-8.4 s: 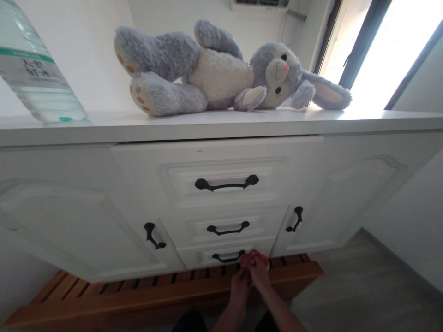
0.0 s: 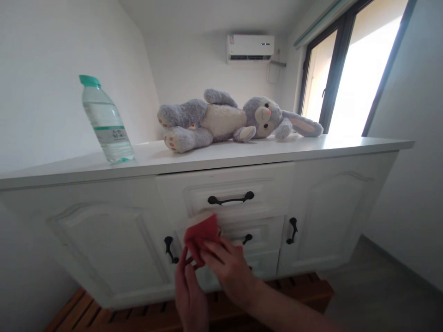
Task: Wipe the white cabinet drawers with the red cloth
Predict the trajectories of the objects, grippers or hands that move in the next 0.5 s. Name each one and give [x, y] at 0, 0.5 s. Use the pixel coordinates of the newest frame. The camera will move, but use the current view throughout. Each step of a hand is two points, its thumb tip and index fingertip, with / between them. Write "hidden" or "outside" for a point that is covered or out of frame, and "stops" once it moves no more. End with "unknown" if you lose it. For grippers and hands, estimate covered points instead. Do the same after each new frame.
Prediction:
red cloth: [201, 236] [237, 229]
left hand: [195, 257]/[194, 247] [243, 239]/[236, 224]
right hand: [209, 263]/[200, 252] [240, 238]/[235, 233]

